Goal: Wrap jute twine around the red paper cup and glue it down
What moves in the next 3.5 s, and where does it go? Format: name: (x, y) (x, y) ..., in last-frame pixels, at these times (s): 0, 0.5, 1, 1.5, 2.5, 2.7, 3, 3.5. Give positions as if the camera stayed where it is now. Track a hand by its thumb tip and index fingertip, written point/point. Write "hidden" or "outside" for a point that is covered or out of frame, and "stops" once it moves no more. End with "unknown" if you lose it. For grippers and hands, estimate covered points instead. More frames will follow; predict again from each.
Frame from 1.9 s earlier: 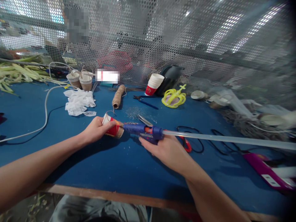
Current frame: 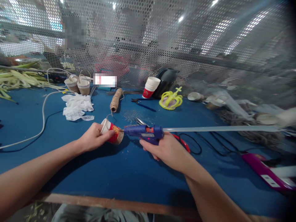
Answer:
red paper cup with twine wrap: (113, 132) (112, 132) (111, 131) (112, 131) (113, 133) (113, 133) (112, 133) (111, 126)
blue hot glue gun: (147, 133) (146, 133) (144, 140) (146, 133) (145, 128) (148, 129) (148, 129) (153, 116)
left hand: (114, 132)/(106, 141) (115, 131)/(110, 140) (116, 128)/(117, 134) (115, 129)/(111, 137) (114, 133)/(104, 141) (114, 133)/(103, 140) (114, 132)/(103, 140) (111, 127)/(100, 135)
right hand: (141, 140)/(148, 150) (142, 140)/(149, 153) (141, 145)/(141, 149) (140, 141)/(145, 148) (139, 136)/(144, 145) (140, 138)/(147, 147) (141, 138)/(146, 147) (146, 121)/(147, 124)

